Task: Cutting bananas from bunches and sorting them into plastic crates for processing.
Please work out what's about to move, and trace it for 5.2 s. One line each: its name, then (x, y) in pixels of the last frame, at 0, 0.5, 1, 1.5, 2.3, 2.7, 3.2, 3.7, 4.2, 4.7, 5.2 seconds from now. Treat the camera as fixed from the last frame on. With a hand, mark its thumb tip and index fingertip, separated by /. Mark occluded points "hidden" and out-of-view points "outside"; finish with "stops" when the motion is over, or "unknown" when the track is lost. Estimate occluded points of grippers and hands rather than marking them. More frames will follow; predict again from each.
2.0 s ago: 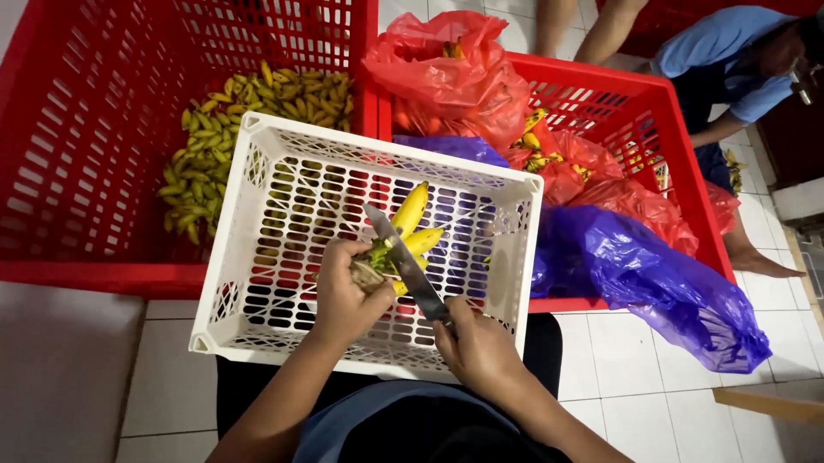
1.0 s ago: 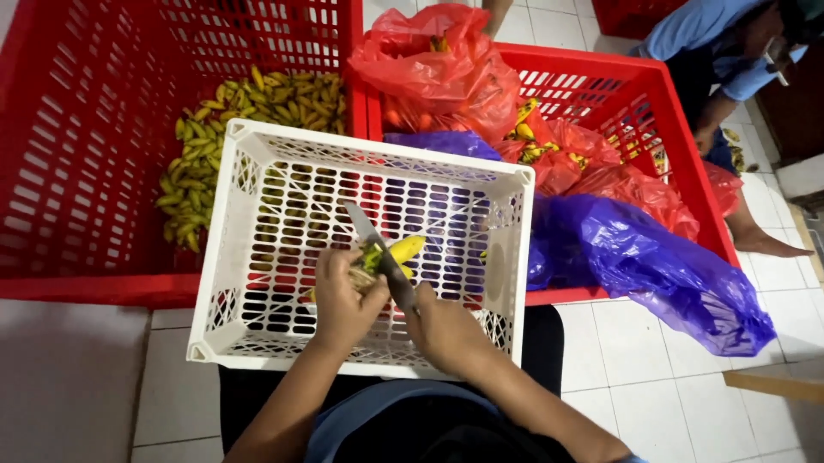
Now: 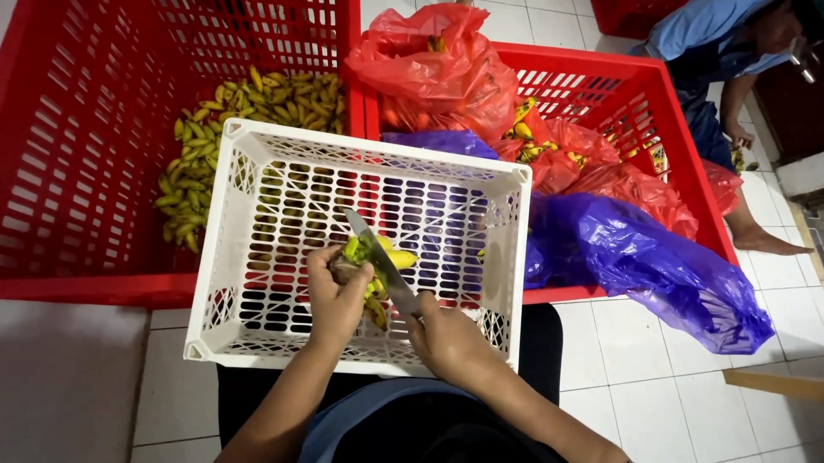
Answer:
kitchen knife: (384, 266) (365, 239) (408, 242) (459, 232) (367, 274) (313, 333) (299, 361) (308, 360) (291, 360) (290, 346) (258, 342)
small banana bunch with green crown: (368, 257) (366, 265) (350, 260) (395, 207) (300, 267) (259, 357) (258, 358) (274, 353) (286, 357) stops
left hand: (366, 271)/(344, 251) (381, 280)/(358, 259) (347, 253)/(328, 241) (397, 192)/(378, 170) (295, 282)/(286, 276) (272, 396)/(239, 359) (286, 397)/(243, 365) (298, 393)/(259, 367) (309, 398)/(268, 374) (307, 388)/(264, 365) (314, 391)/(271, 368)
right hand: (412, 326)/(422, 316) (381, 289)/(385, 285) (424, 285)/(421, 292) (452, 274)/(447, 276) (389, 326)/(393, 319) (362, 369)/(365, 356) (352, 383)/(352, 365) (361, 374)/(372, 369) (318, 368)/(324, 357) (349, 370)/(364, 359) (314, 367)/(329, 354)

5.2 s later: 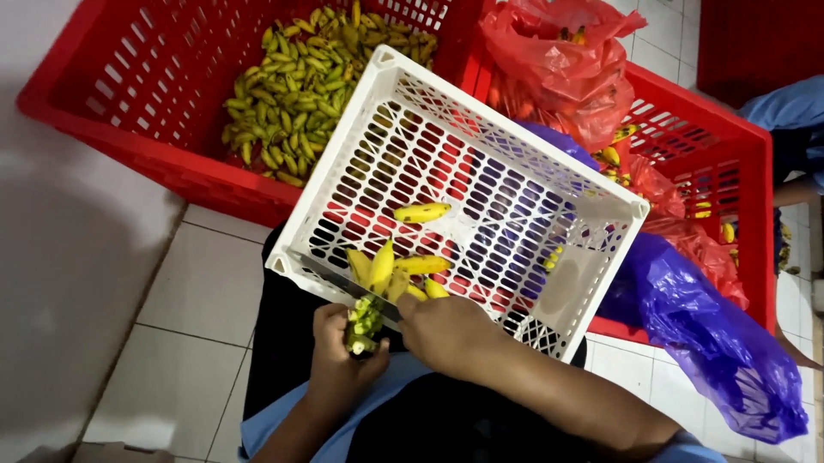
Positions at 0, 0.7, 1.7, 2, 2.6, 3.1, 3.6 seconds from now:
kitchen knife: (354, 286) (395, 307) (370, 311) (347, 292) (594, 257) (700, 344) outside
white plastic crate: (456, 216) (456, 216) (456, 216) (456, 216) (456, 216) (451, 230) (481, 217)
small banana bunch with green crown: (368, 304) (349, 319) (342, 327) (354, 331) (368, 287) (651, 326) (797, 432)
purple plastic bag for scraps: (708, 332) (708, 332) (708, 332) (708, 332) (708, 332) (708, 332) (743, 346)
left hand: (385, 350)/(353, 313) (366, 353)/(328, 312) (357, 351)/(334, 318) (366, 361)/(344, 317) (373, 326)/(379, 297) (649, 374)/(627, 310) (680, 397)/(698, 389)
right hand: (404, 329)/(417, 320) (444, 349)/(454, 338) (420, 343)/(429, 331) (399, 337)/(405, 328) (549, 328)/(560, 305) (650, 361)/(669, 338) (775, 432)/(812, 458)

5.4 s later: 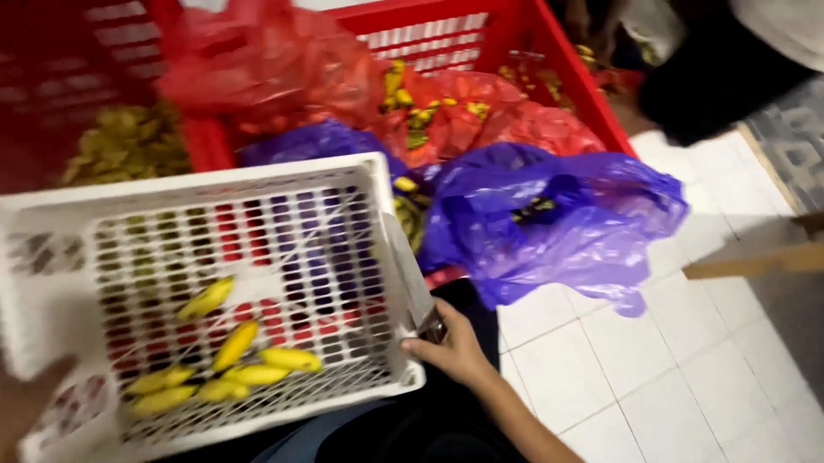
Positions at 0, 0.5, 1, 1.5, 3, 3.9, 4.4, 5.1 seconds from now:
kitchen knife: (415, 289) (288, 200) (450, 154) (481, 210) (486, 208) (483, 208) (499, 213) (404, 276)
white plastic crate: (219, 293) (169, 324) (135, 331) (171, 299) stops
large yellow banana bunch: hidden hidden hidden (397, 184) (363, 176) (416, 154) (340, 258) (171, 335)
purple plastic bag of bananas: (335, 154) (335, 154) (335, 154) (350, 205) (369, 205) stops
left hand: (70, 381)/(31, 374) outside (31, 413)/outside (410, 220)/(403, 220) (353, 158)/(329, 157) (421, 133)/(402, 114) (337, 219)/(318, 220) (93, 347)/(113, 289)
right hand: (405, 345)/(417, 310) (324, 245)/(321, 213) (424, 188)/(431, 184) (459, 233)/(465, 229) (466, 245)/(467, 241) (461, 245)/(465, 240) (474, 244)/(481, 237) (375, 300)/(362, 291)

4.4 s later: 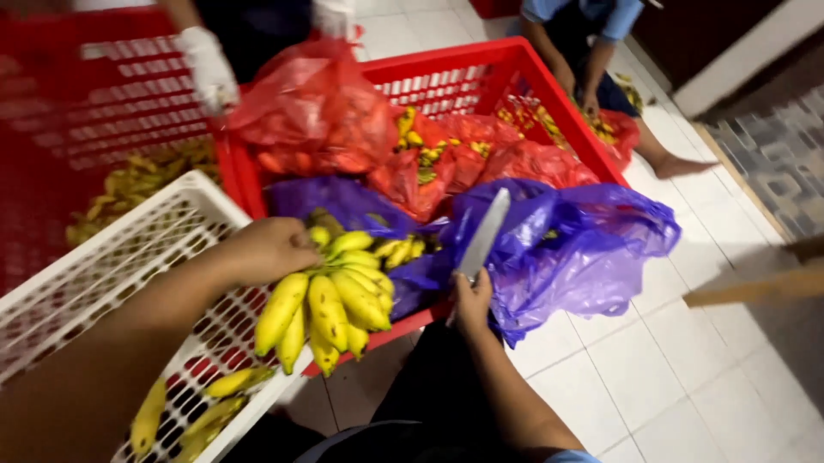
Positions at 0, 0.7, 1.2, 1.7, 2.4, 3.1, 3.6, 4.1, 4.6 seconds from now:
kitchen knife: (480, 244) (386, 308) (237, 409) (184, 423) (169, 459) (187, 431) (184, 324) (187, 398) (169, 432)
large yellow banana bunch: (324, 293) (162, 374) (71, 446) (45, 460) outside (70, 455) (116, 379) (132, 362) (144, 348)
left hand: (320, 257)/(304, 258) (88, 388)/(109, 331) outside/(4, 407) outside outside outside/(3, 419) (45, 414)/(58, 363) (61, 390)/(73, 348) (72, 376)/(90, 338)
right hand: (458, 275)/(464, 267) (355, 333)/(343, 324) (274, 368)/(255, 356) (241, 397)/(222, 384) (229, 422)/(214, 413) (231, 392)/(217, 384) (221, 338)/(227, 334) (220, 379)/(217, 375) (198, 405)/(185, 393)

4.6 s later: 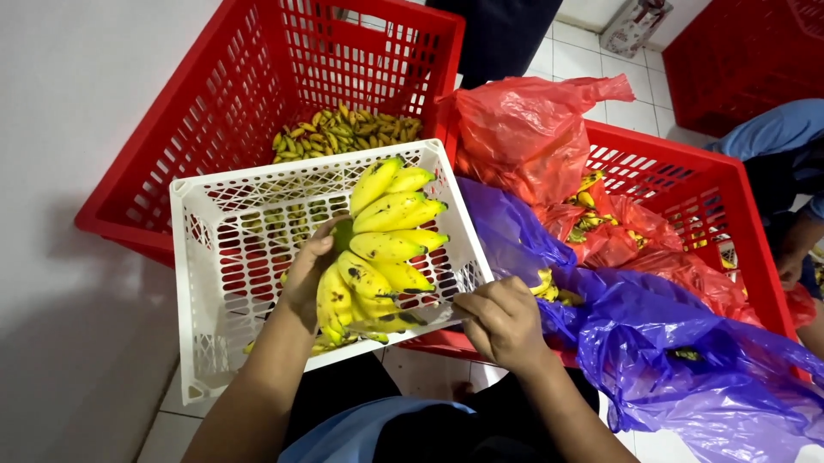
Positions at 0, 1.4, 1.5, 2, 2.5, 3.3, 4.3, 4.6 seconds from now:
kitchen knife: (431, 318) (481, 232) (480, 237) (535, 172) (534, 210) (405, 252) (418, 232) (400, 248)
large yellow banana bunch: (377, 247) (420, 207) (442, 207) (470, 215) (403, 225) (400, 230) (392, 239) (397, 238)
left hand: (331, 239)/(346, 219) (406, 241)/(403, 212) (420, 248)/(423, 219) (446, 280)/(411, 223) (401, 262)/(372, 250) (398, 271)/(370, 265) (392, 282)/(367, 273) (391, 284)/(367, 272)
right hand: (464, 311)/(455, 297) (442, 275)/(460, 250) (448, 263)/(459, 247) (450, 249)/(462, 225) (498, 264)/(537, 215) (440, 297)/(445, 285) (433, 294)/(442, 282) (431, 301)/(437, 280)

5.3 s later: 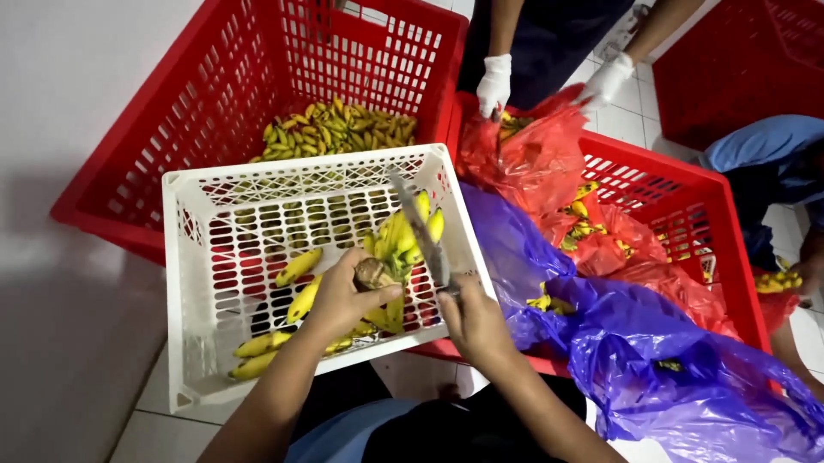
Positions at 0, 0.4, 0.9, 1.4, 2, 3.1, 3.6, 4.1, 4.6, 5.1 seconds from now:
kitchen knife: (424, 237) (420, 238) (415, 240) (431, 223) (421, 279) (393, 255) (402, 249) (447, 315) (470, 228) (511, 209)
large yellow banana bunch: (402, 242) (405, 242) (404, 246) (394, 251) (399, 252) (403, 252) (398, 262) (407, 253) (427, 252) (401, 262)
left hand: (399, 289)/(374, 271) (402, 294)/(379, 272) (402, 293)/(378, 276) (395, 297)/(370, 275) (393, 301)/(370, 276) (390, 310)/(373, 274) (384, 311)/(365, 275) (396, 316)/(377, 268) (431, 320)/(400, 300) (393, 312)/(375, 298)
right hand: (438, 297)/(447, 286) (448, 305)/(449, 293) (441, 299)/(446, 287) (439, 281)/(441, 277) (430, 300)/(430, 294) (420, 311)/(428, 298) (424, 304)/(433, 304) (450, 268)/(448, 268) (450, 259)/(446, 264) (478, 275)/(479, 271)

